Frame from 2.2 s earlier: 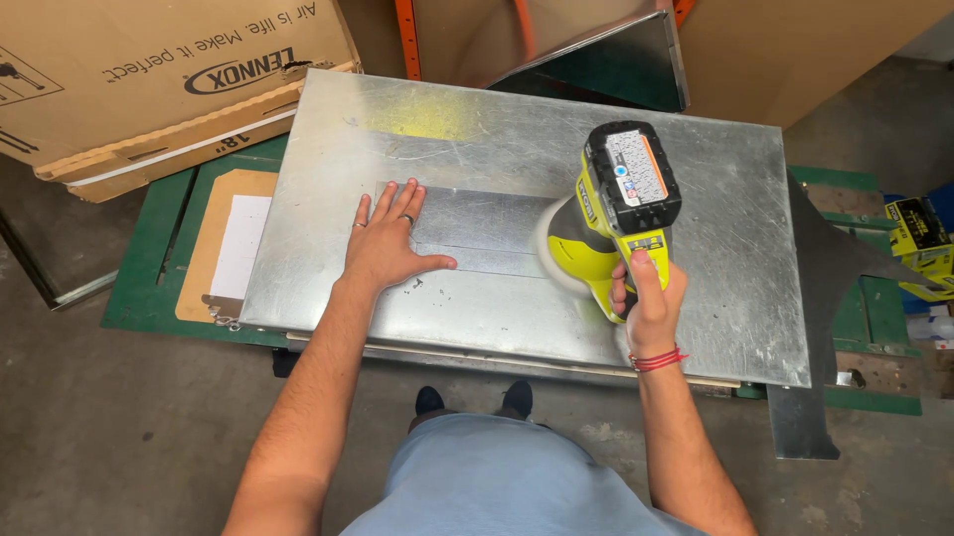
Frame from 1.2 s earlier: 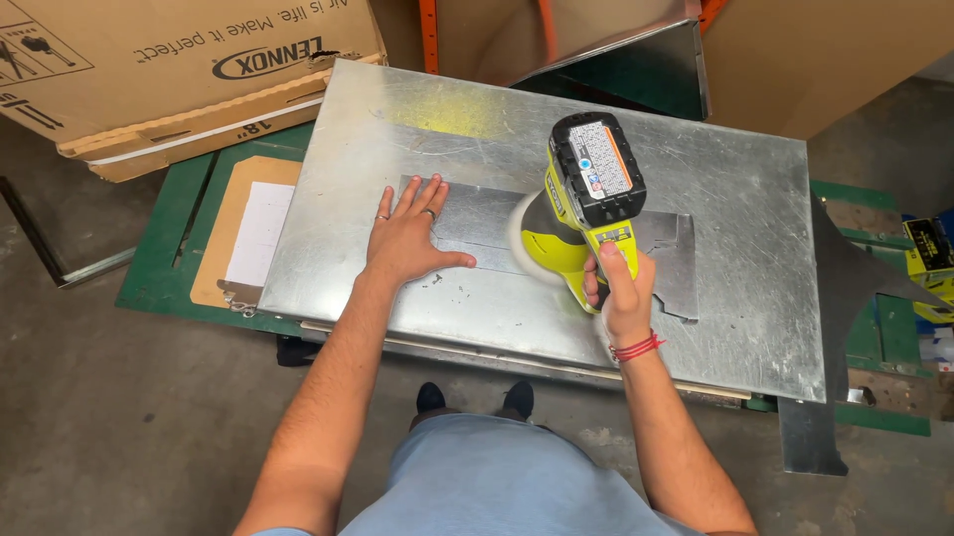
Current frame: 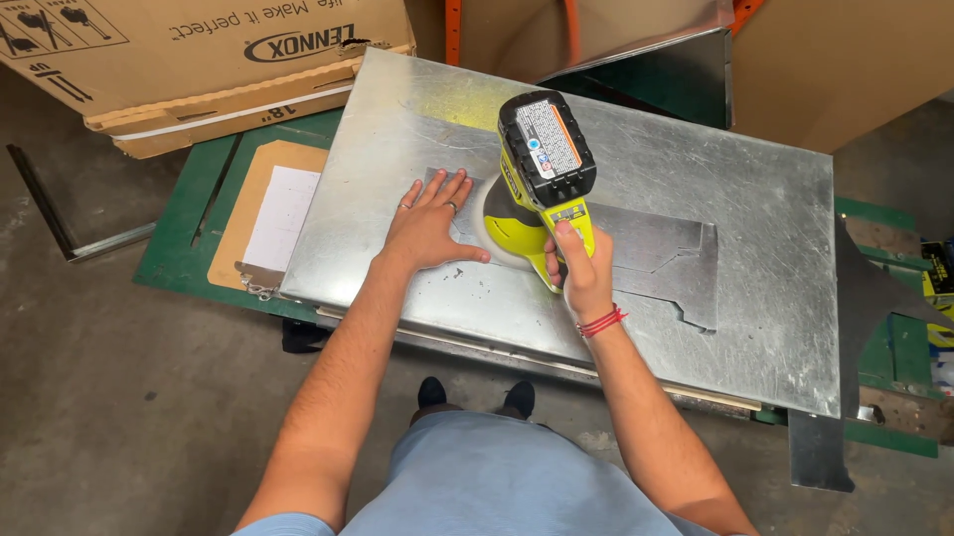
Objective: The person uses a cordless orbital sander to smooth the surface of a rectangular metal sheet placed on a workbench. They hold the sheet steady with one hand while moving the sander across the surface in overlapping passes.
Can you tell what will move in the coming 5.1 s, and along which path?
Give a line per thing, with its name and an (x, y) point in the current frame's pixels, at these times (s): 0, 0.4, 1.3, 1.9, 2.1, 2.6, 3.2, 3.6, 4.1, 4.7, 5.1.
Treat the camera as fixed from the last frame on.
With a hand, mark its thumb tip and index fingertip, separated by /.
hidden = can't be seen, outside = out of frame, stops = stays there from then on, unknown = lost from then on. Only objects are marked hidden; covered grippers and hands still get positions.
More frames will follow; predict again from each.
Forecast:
lime-green cordless orbital sander: (537, 185) (555, 189) (617, 217) (707, 225) (728, 226) (751, 227) (698, 226) (671, 222) (636, 213) (595, 209) (596, 204)
right hand: (560, 222)/(546, 252) (579, 221)/(564, 251) (642, 254)/(618, 281) (729, 255)/(693, 280) (750, 255)/(712, 279) (773, 250)/(733, 277) (718, 255)/(684, 281) (690, 254)/(660, 280) (657, 247)/(632, 274) (617, 242)/(598, 272) (623, 238)/(598, 264)

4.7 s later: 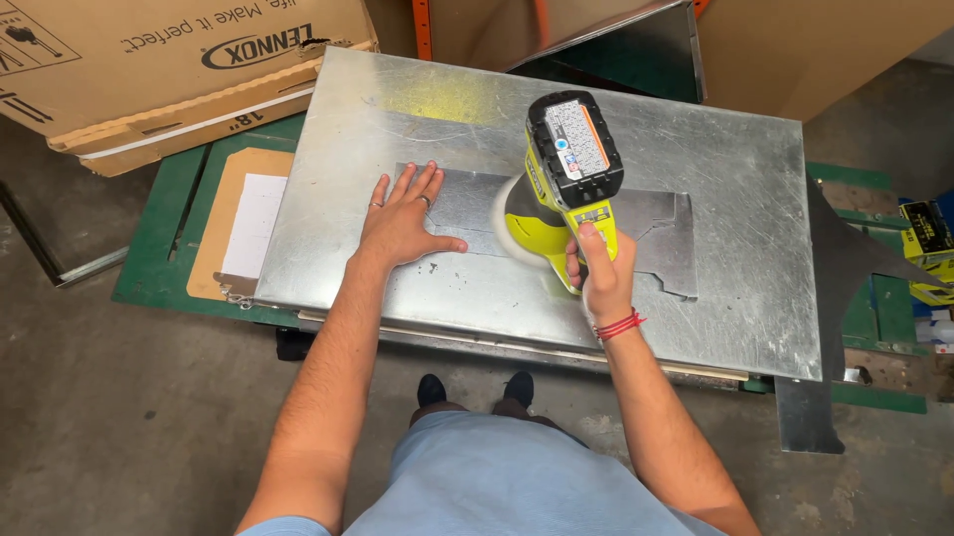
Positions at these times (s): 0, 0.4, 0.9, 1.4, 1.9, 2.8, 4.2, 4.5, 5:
lime-green cordless orbital sander: (560, 191) (560, 185) (702, 198) (815, 234) (862, 288) (935, 279) (548, 187) (525, 175) (507, 168)
thin notched metal sheet: (541, 225) (541, 225) (545, 234) (573, 260) (572, 263) (563, 206) (551, 228) stops
left hand: (471, 248)/(440, 174) (471, 247)/(441, 174) (478, 298)/(438, 249) (556, 255)/(580, 271) (617, 201)/(656, 235) (503, 146)/(500, 141) (457, 251)/(436, 175) stops
right hand: (583, 222)/(569, 253) (589, 217)/(568, 245) (733, 259)/(691, 274) (845, 306)/(804, 302) (886, 356)/(837, 354) outside/(902, 357) (565, 226)/(547, 245) (543, 210)/(527, 234) (526, 196)/(517, 225)

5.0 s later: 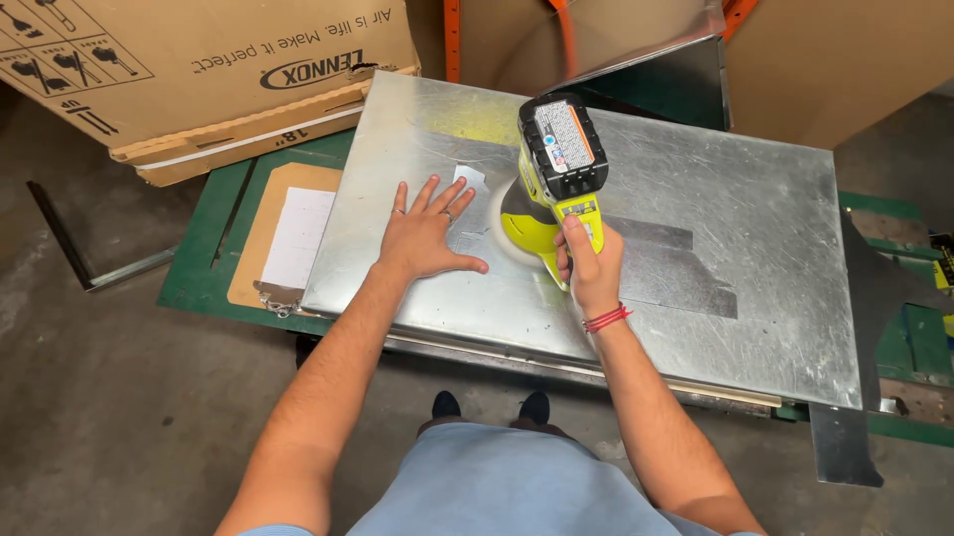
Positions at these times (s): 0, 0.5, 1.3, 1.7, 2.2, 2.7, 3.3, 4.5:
lime-green cordless orbital sander: (552, 189) (537, 189) (541, 211) (551, 214) (577, 218) (614, 220) (643, 221) (687, 222)
left hand: (493, 271)/(472, 191) (492, 272)/(473, 192) (468, 215)/(470, 192) (473, 215)/(470, 185) (475, 216)/(470, 185) (477, 216)/(470, 185) (477, 217)/(470, 184) (512, 243)/(476, 182)
right hand: (570, 216)/(558, 244) (556, 216)/(547, 246) (559, 243)/(548, 273) (571, 249)/(560, 278) (596, 253)/(584, 281) (632, 253)/(615, 283) (662, 254)/(641, 283) (708, 252)/(680, 281)

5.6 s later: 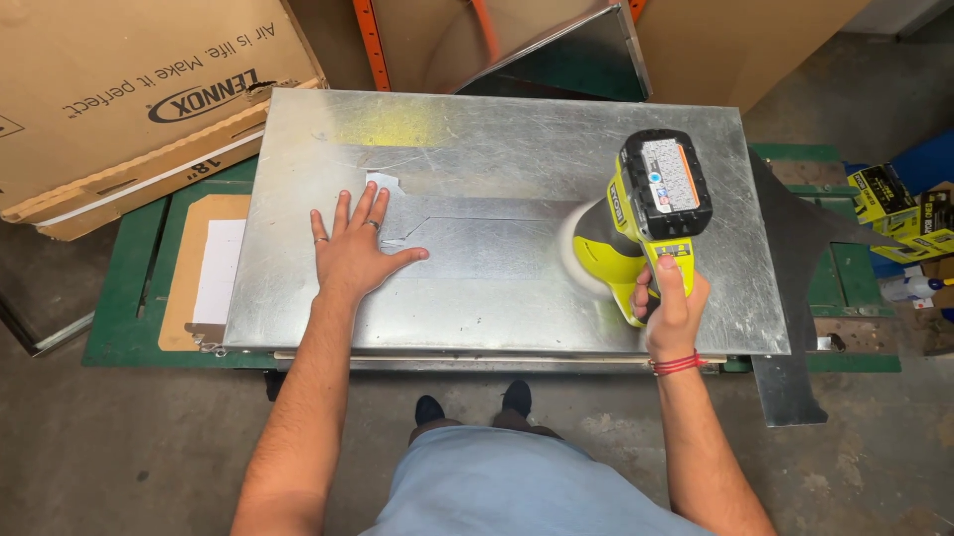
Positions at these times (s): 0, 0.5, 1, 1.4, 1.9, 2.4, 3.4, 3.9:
lime-green cordless orbital sander: (638, 225) (661, 237) (653, 242) (636, 238) (616, 231) (595, 226) (556, 207) (529, 200)
left hand: (430, 250)/(385, 192) (429, 250)/(385, 191) (429, 251)/(385, 192) (429, 251)/(384, 192) (430, 252)/(383, 191) (430, 252)/(420, 216) stops
right hand: (664, 254)/(638, 282) (684, 270)/(656, 296) (677, 277)/(650, 303) (659, 272)/(635, 298) (640, 262)/(618, 289) (619, 256)/(598, 283) (582, 236)/(568, 267) (554, 229)/(542, 260)

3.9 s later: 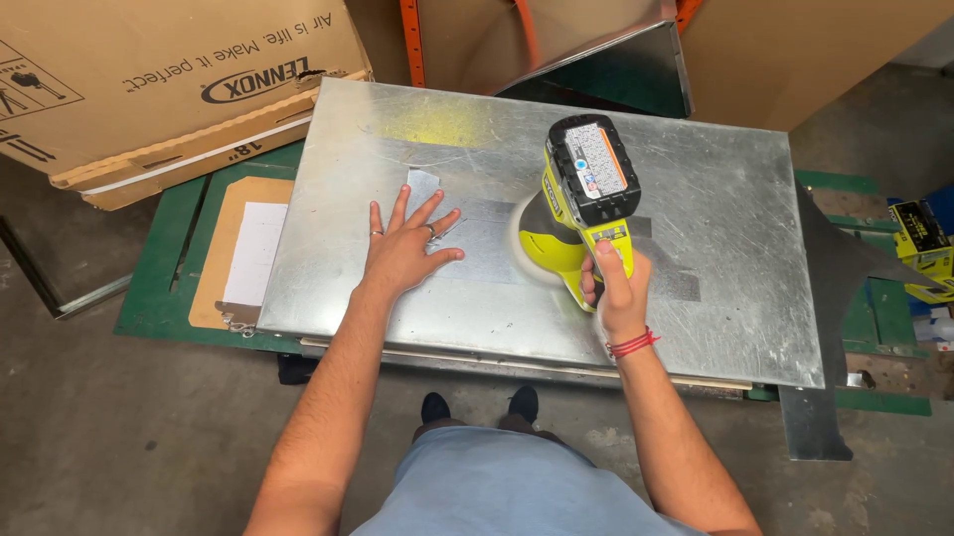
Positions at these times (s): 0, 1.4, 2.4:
lime-green cordless orbital sander: (578, 210) (554, 215) (571, 223)
right hand: (602, 241)/(585, 271) (577, 249)/(564, 278) (596, 257)/(580, 286)

